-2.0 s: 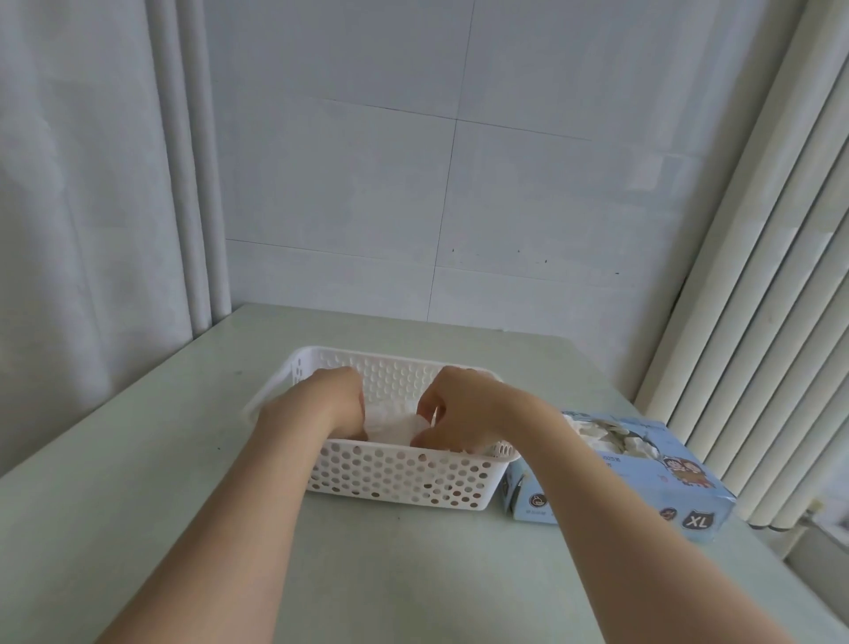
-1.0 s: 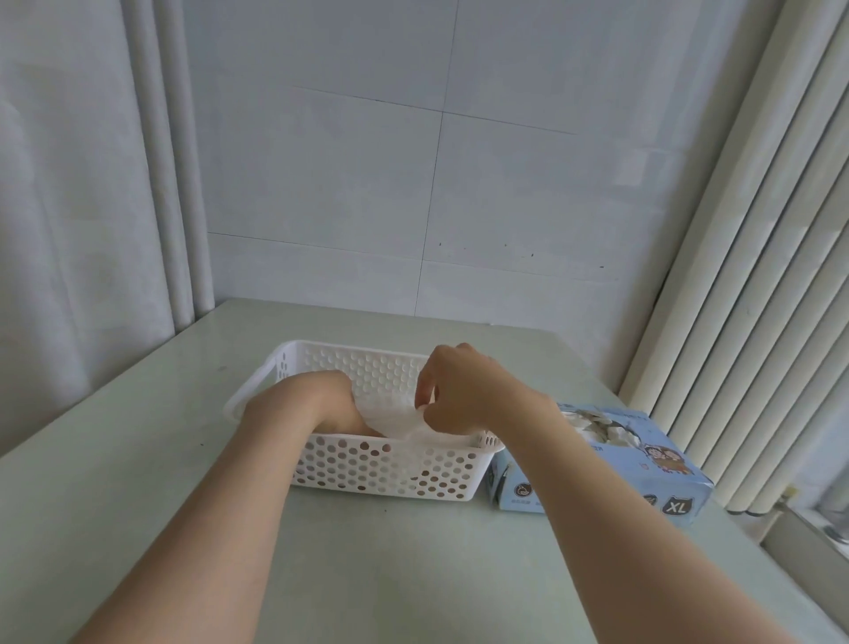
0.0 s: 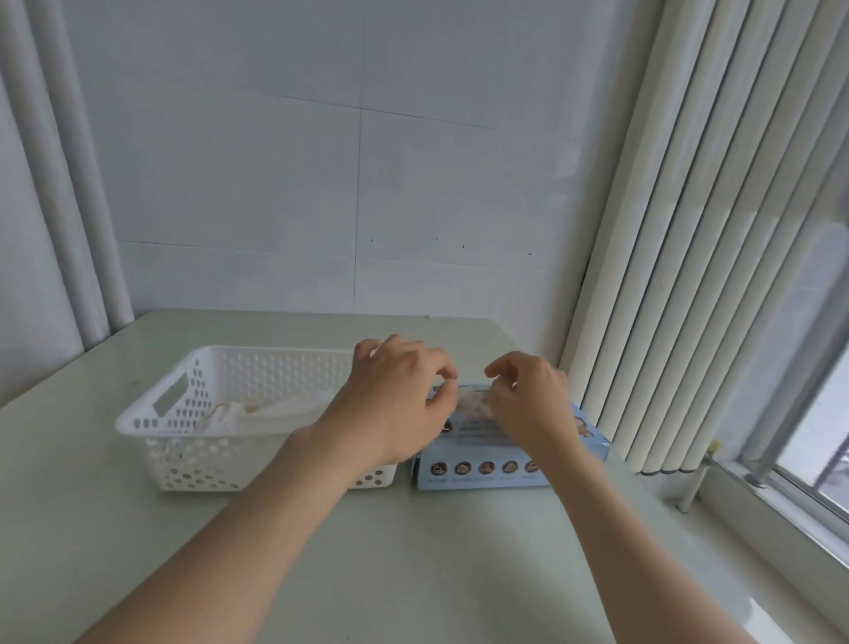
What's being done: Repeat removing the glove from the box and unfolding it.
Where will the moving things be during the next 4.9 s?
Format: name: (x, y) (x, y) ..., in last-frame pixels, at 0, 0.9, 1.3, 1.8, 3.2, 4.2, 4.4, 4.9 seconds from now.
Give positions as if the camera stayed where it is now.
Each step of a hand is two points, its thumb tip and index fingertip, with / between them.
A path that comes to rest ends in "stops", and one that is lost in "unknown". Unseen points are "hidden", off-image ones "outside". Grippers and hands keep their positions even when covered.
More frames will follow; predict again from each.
white disposable glove: hidden (464, 401) (501, 384) (483, 400) (536, 378) (474, 385) (478, 373) (463, 384)
left hand: (455, 375)/(456, 377) (470, 442)/(455, 415) (474, 442)/(454, 412) (496, 415)/(476, 381) (450, 454)/(463, 442) (447, 389)/(449, 388) (436, 373)/(436, 373) (459, 390)/(478, 363)
right hand: (509, 382)/(487, 373) (479, 385)/(477, 394) (555, 343)/(546, 348) (491, 356)/(489, 357) (620, 354)/(615, 334) (504, 373)/(486, 364) (530, 372)/(508, 360) (476, 384)/(469, 382)

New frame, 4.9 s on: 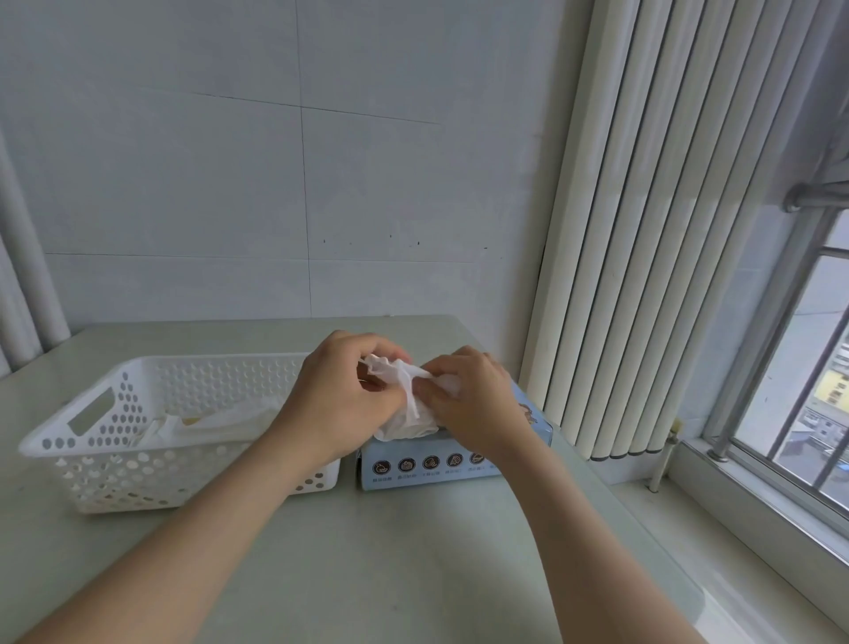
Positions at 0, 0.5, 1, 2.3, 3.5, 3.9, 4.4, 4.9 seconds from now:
white disposable glove: (402, 378) (400, 367) (395, 342) (341, 300) (303, 300) (226, 342) (232, 341) (241, 355)
left hand: (395, 385)/(412, 356) (362, 337)/(384, 357) (338, 312)/(360, 328) (257, 274)/(287, 293) (250, 230)/(265, 278) (215, 238)/(189, 290) (227, 232)/(174, 293) (258, 284)/(252, 274)
right hand: (418, 378)/(413, 376) (431, 397)/(416, 375) (446, 379)/(464, 401) (432, 394)/(435, 410) (360, 285)/(330, 296) (215, 298)/(262, 274) (277, 301)/(293, 331) (253, 284)/(266, 294)

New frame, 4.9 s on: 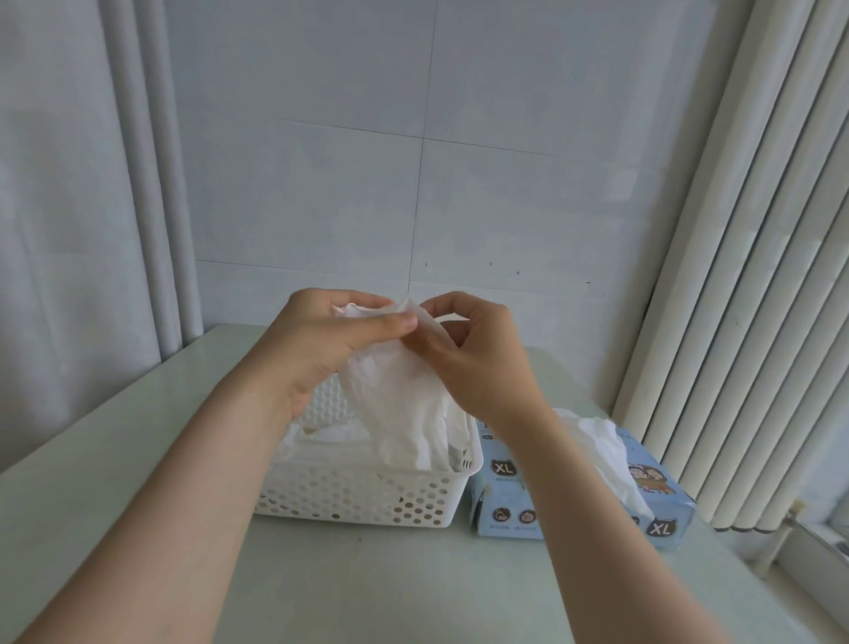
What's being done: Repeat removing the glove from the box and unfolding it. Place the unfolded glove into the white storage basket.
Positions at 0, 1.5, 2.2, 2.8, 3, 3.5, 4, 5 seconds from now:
white disposable glove: (398, 388) (360, 412) (332, 441) (343, 438) (344, 439) (396, 466) stops
white disposable glove: (606, 459) (606, 459) (606, 459) (606, 459) (606, 459) (606, 459) (553, 449) (583, 430)
left hand: (420, 320)/(403, 307) (337, 344)/(301, 371) (281, 410)/(299, 396) (332, 470)/(324, 446) (318, 469)/(320, 445) (410, 386)/(426, 389) (496, 429)/(503, 431) (577, 465)/(547, 442)
right hand: (407, 317)/(415, 327) (420, 369)/(403, 369) (394, 412)/(387, 395) (395, 459)/(392, 451) (412, 441)/(402, 451) (461, 381)/(435, 379) (580, 421)/(567, 406) (651, 370)/(633, 353)

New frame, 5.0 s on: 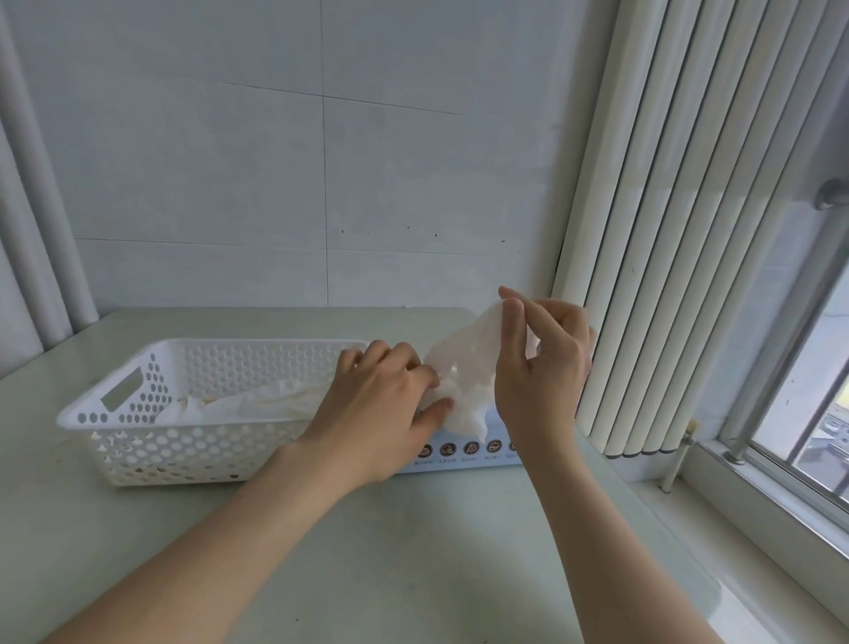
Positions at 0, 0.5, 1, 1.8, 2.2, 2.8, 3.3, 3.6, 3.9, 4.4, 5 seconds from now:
white disposable glove: (471, 367) (423, 362) (439, 367) (434, 353) (381, 363) (320, 330) (276, 332) (262, 313) (283, 322) (245, 394) (261, 400)
left hand: (454, 394)/(438, 381) (401, 327)/(396, 334) (380, 316)/(370, 341) (388, 320)/(413, 326) (412, 294)/(413, 297) (301, 244)/(308, 279) (243, 264)/(192, 304) (221, 254)/(171, 296) (235, 267)/(217, 302) (183, 362)/(173, 352) (243, 405)/(241, 391)
right hand: (514, 301)/(501, 289) (429, 361)/(436, 322) (491, 322)/(483, 321) (469, 309)/(451, 321) (406, 296)/(405, 304) (362, 272)/(347, 284) (336, 315)/(326, 324) (335, 301)/(312, 298) (353, 300)/(337, 303) (302, 358)/(296, 365) (323, 374)/(316, 367)

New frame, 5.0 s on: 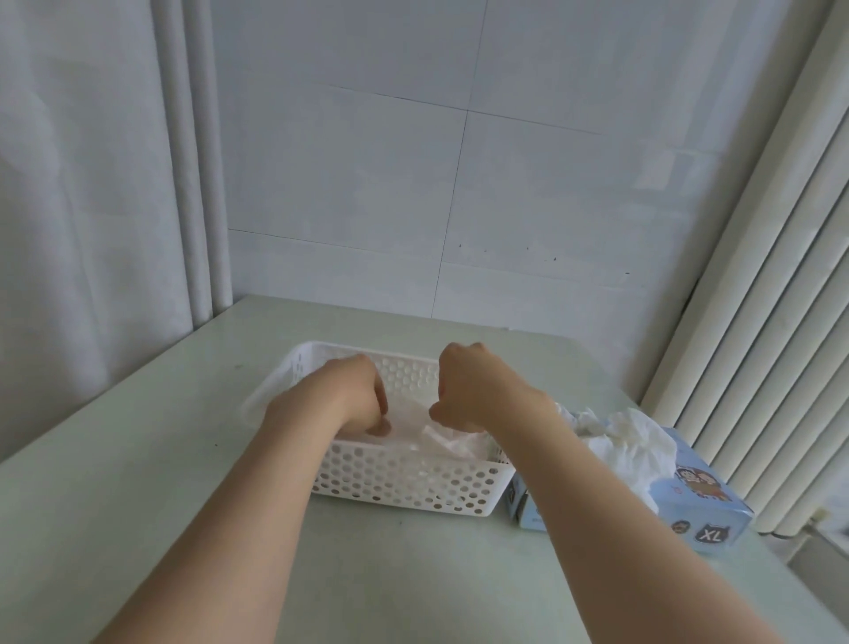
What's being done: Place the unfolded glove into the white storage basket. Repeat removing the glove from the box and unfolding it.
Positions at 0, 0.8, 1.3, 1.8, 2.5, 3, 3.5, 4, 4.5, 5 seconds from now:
white disposable glove: (411, 426) (425, 430) (455, 458) stops
white disposable glove: (633, 451) (633, 451) (633, 451) (710, 475) (671, 441) (678, 459) (698, 456) outside (740, 498) (675, 459)
left hand: (385, 423)/(380, 408) (415, 427)/(389, 428) (568, 420)/(587, 411) (621, 439)/(596, 451) (576, 375)/(576, 397) (620, 409)/(611, 402) (606, 470)/(609, 460) (607, 492)/(592, 463) (598, 370)/(621, 390) (555, 316)/(535, 367)
right hand: (465, 405)/(464, 398) (437, 450)/(422, 422) (650, 414)/(599, 398) (654, 411)/(639, 398) (626, 394)/(612, 398) (613, 394)/(607, 399) (683, 377)/(671, 387) (780, 393)/(819, 371) (663, 364)/(659, 374) (636, 383)/(625, 364)

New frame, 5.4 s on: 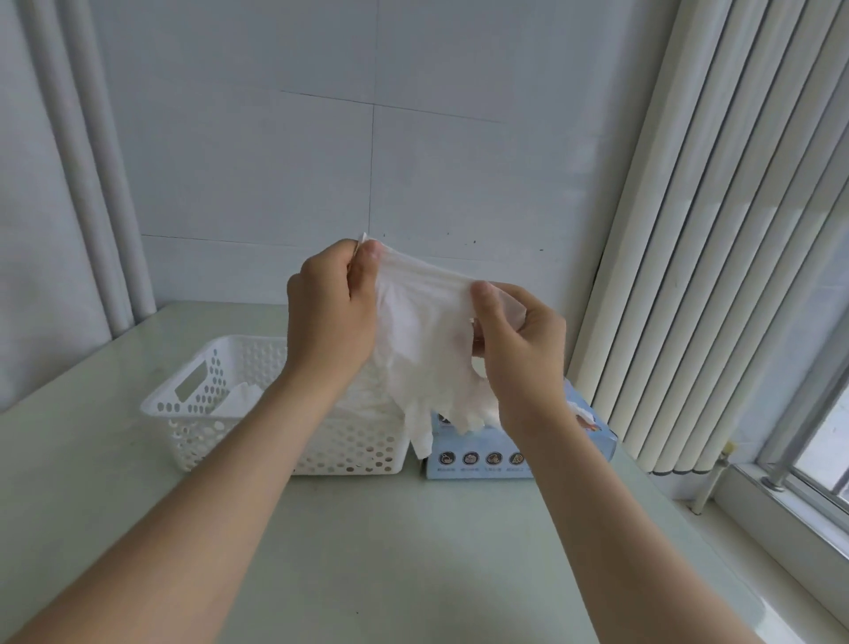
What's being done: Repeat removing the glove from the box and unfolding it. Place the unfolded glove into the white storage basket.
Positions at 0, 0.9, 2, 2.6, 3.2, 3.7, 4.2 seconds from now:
white disposable glove: (427, 339) (322, 379) (315, 400) (317, 394) (326, 390) (304, 397) (304, 397)
white disposable glove: hidden (473, 392) (473, 392) (473, 392) (473, 392) (473, 392) (526, 383)
left hand: (369, 240)/(350, 293) (264, 308)/(251, 345) (250, 400)/(271, 399) (293, 411)/(294, 395) (304, 392)/(306, 382) (445, 375)/(460, 364) (475, 417)/(454, 428)
right hand: (485, 286)/(469, 298) (362, 312)/(369, 320) (351, 426)/(340, 398) (308, 415)/(294, 367) (319, 400)/(323, 360) (484, 382)/(473, 340) (533, 333)/(526, 339)

